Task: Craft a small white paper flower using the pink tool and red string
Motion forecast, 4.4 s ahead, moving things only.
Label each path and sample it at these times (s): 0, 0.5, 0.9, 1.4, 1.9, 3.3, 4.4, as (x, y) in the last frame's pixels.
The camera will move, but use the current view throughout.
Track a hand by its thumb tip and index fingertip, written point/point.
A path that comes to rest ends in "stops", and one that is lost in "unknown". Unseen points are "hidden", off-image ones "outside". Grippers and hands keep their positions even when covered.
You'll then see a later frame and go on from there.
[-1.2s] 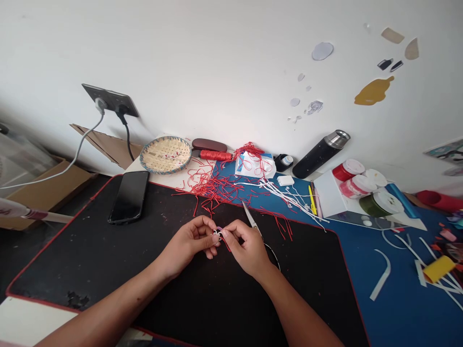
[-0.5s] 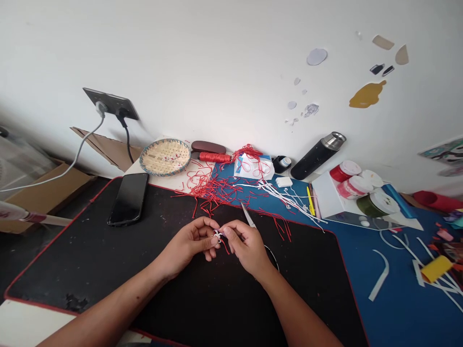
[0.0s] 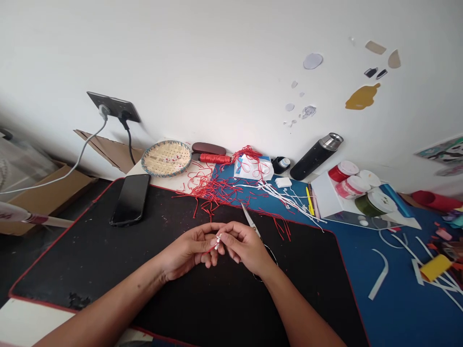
small white paper flower with red string: (218, 241) (221, 234) (219, 231) stops
left hand: (221, 242)/(229, 228) (224, 237)/(224, 233) (222, 233)/(217, 231) (223, 235)/(220, 232) (222, 233)/(219, 231) (221, 232)/(218, 225) (219, 233)/(217, 229)

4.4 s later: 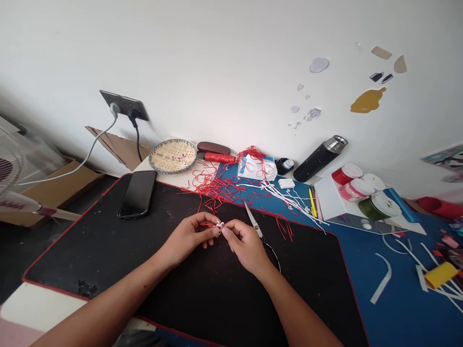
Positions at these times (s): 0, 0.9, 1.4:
left hand: (222, 229)/(220, 226) (207, 228)/(219, 229) (223, 233)/(224, 226)

